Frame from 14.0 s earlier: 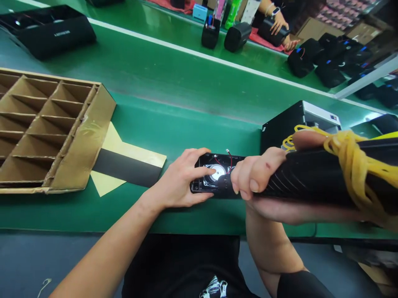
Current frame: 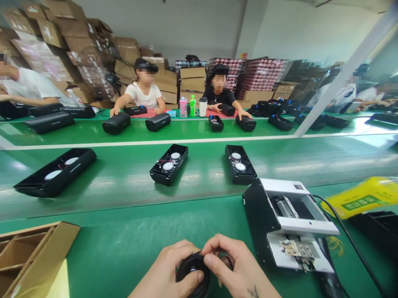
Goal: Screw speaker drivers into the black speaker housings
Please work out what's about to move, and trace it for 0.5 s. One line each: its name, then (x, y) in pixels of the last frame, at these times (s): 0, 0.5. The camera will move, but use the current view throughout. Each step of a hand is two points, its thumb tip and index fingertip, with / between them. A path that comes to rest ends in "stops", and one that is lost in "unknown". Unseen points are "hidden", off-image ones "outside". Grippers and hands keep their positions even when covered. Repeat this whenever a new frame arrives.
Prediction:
round black speaker driver: (193, 274) (195, 284)
thin black foam strip: (215, 255) (207, 261)
left hand: (199, 276)/(205, 273) (201, 273)/(206, 285)
right hand: (202, 257)/(202, 261) (203, 259)/(205, 269)

